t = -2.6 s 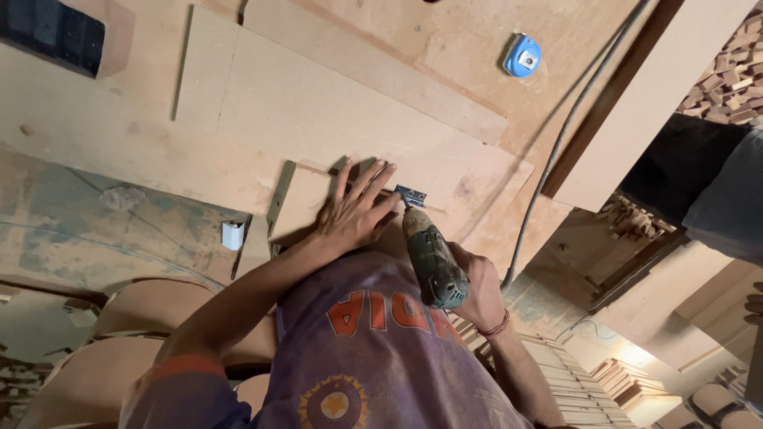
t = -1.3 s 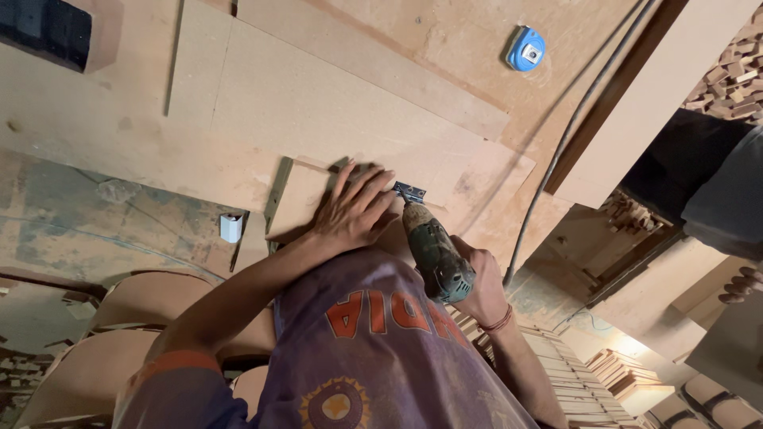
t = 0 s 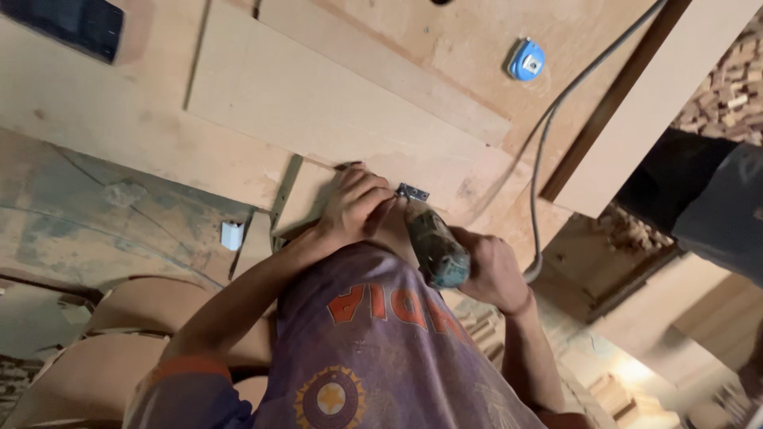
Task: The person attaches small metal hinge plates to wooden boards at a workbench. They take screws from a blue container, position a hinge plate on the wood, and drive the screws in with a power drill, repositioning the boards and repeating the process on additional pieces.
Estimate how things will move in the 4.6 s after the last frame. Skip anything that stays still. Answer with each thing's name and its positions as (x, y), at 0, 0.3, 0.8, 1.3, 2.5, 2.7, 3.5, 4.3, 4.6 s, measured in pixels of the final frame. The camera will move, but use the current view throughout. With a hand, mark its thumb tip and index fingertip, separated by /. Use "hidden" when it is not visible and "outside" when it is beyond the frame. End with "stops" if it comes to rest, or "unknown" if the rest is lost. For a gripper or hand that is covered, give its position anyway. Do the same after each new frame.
corded power drill: (435, 247) (509, 225) (516, 146) (524, 171) stops
light wooden board: (328, 209) (328, 209) (328, 209) (328, 209) (315, 183) (303, 180) (297, 164) (306, 160) (297, 165)
left hand: (391, 200)/(390, 192) (559, 339)/(572, 323) outside/(618, 427) (541, 395)/(603, 336) (254, 142)/(238, 99) (247, 137)/(227, 88) (218, 100)/(201, 65) outside (114, 4)/outside
right hand: (442, 272)/(447, 229) (497, 241)/(507, 218) (497, 149)/(530, 133) (424, 184)/(439, 155) (367, 202)/(411, 183) (347, 192)/(392, 175) (352, 189)/(391, 168) (351, 192)/(391, 172) (368, 193)/(381, 180)

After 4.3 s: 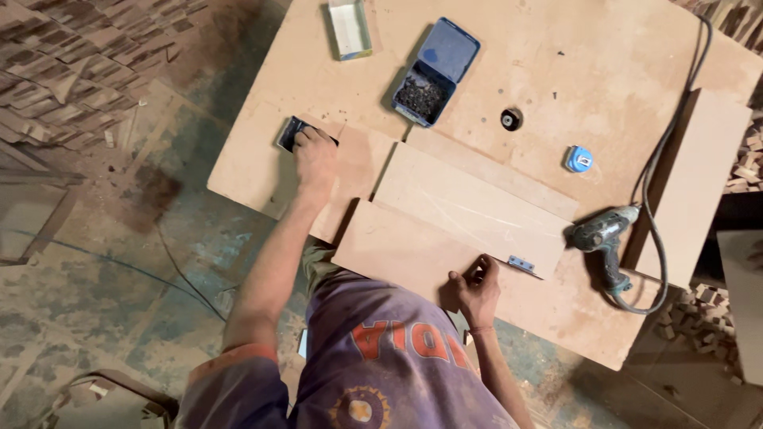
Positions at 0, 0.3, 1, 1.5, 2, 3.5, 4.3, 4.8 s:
small black metal hinge: hidden (314, 147) (427, 238) (429, 238) (416, 235) (405, 222) stops
left hand: (318, 141)/(311, 137) (322, 150)/(318, 148) (417, 241)/(419, 232) (422, 239)/(419, 232) (414, 239)/(408, 222) (380, 218)/(380, 207) (398, 245)/(407, 217) (415, 253)/(405, 228)
right hand: (451, 273)/(484, 256) (472, 266)/(482, 255) (422, 250)/(431, 230) (425, 251)/(434, 232) (424, 242)/(426, 230) (412, 238)/(406, 221) (410, 247)/(416, 218) (433, 135)/(426, 123)

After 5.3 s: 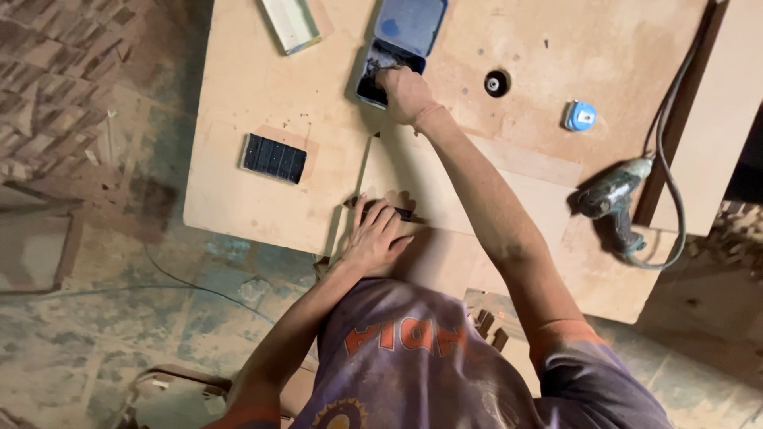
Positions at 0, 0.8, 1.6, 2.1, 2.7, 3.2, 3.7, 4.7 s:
corded power drill: (613, 197) (613, 197) (613, 197) (613, 197) (613, 197) (613, 197) (610, 199) (454, 283)
small dark screw: hidden hidden (652, 157) (657, 142) (651, 134) (645, 143) (576, 166) (417, 220)
right hand: (389, 93)/(378, 88) (379, 86)/(368, 64) (657, 150)/(660, 157) (664, 138)/(668, 134) (645, 128)/(652, 132) (638, 141)/(649, 141) (595, 225)/(623, 197) (467, 294)/(462, 260)

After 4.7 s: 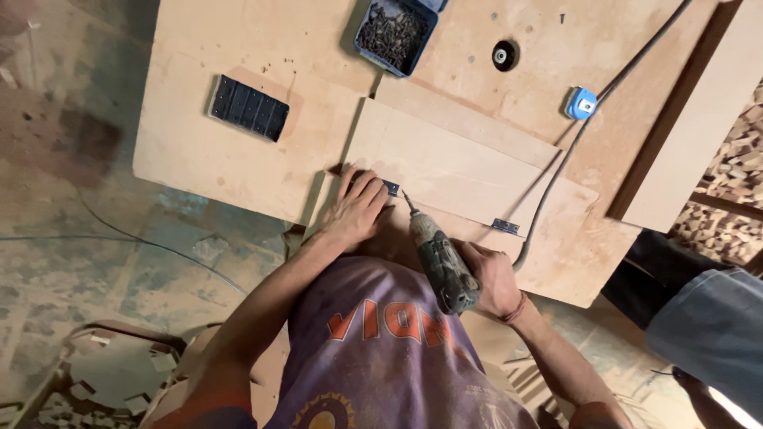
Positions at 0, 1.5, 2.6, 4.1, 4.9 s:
corded power drill: (444, 265) (444, 244) (431, 230) (494, 257) (462, 256)
left hand: (374, 212)/(383, 191) (388, 211)/(393, 194) (399, 216)/(397, 205) (398, 43)/(399, 36) (382, 89)/(381, 78)
right hand: (448, 273)/(447, 239) (446, 276)/(455, 236) (460, 249)/(457, 221) (483, 275)/(500, 242) (455, 271)/(465, 239)

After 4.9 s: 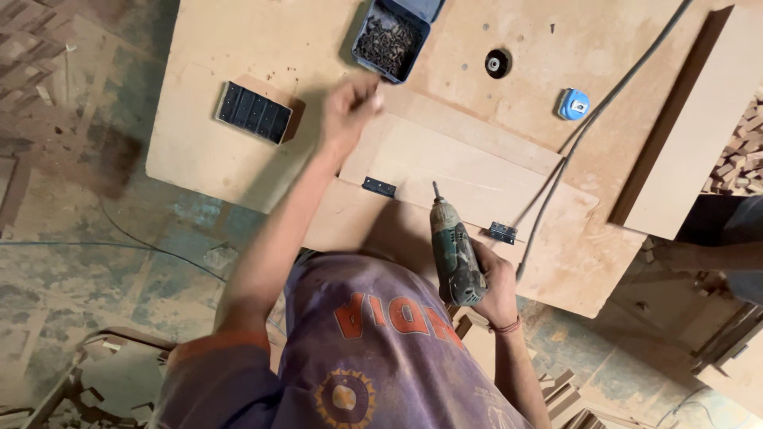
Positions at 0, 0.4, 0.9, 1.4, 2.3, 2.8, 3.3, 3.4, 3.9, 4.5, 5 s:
corded power drill: (457, 254) (438, 263) (445, 262) (430, 250) (426, 242) (422, 241) (427, 241) (425, 241) (423, 239) (424, 232) (431, 232)
small dark screw: (379, 86) (393, 180) (398, 189) (384, 191) (383, 195) hidden hidden hidden hidden hidden hidden
left hand: (381, 98)/(379, 88) (384, 178)/(388, 179) (399, 184)/(402, 188) (374, 215)/(366, 190) (379, 208)/(373, 188) (384, 237)/(377, 197) (372, 183)/(363, 188) (374, 180)/(367, 185) (371, 180)/(370, 185) (370, 177)/(374, 181) (375, 211)/(374, 199)
right hand: (452, 272)/(462, 240) (440, 274)/(441, 245) (444, 280)/(445, 248) (427, 270)/(431, 244) (422, 263)/(425, 238) (419, 266)/(426, 229) (426, 262)/(429, 235) (423, 263)/(427, 235) (421, 262)/(425, 235) (423, 263)/(424, 219) (446, 271)/(443, 207)

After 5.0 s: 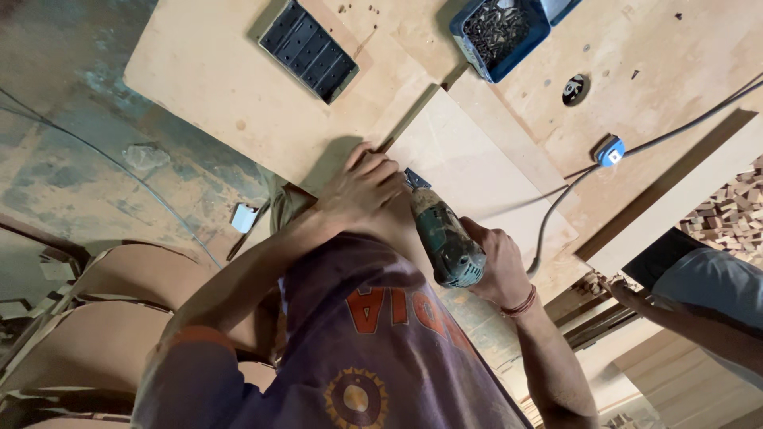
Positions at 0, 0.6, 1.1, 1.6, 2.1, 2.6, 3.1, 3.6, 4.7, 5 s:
corded power drill: (447, 237) (453, 237) (459, 233) (465, 243) (454, 250) (457, 250) (453, 242) (453, 238) (459, 233) (459, 231)
left hand: (395, 197)/(399, 184) (396, 201)/(402, 187) (397, 201)/(401, 186) (400, 169)/(403, 172) (410, 181)/(405, 171) (404, 162)/(398, 167) (409, 165)/(401, 173) (409, 165)/(398, 173) (413, 201)/(402, 185) (412, 205)/(402, 183)
right hand: (449, 276)/(469, 219) (450, 274)/(467, 217) (459, 274)/(467, 217) (459, 271)/(460, 238) (446, 276)/(450, 245) (448, 275)/(455, 239) (446, 270)/(450, 239) (449, 273)/(459, 231) (461, 269)/(466, 215) (464, 270)/(470, 221)

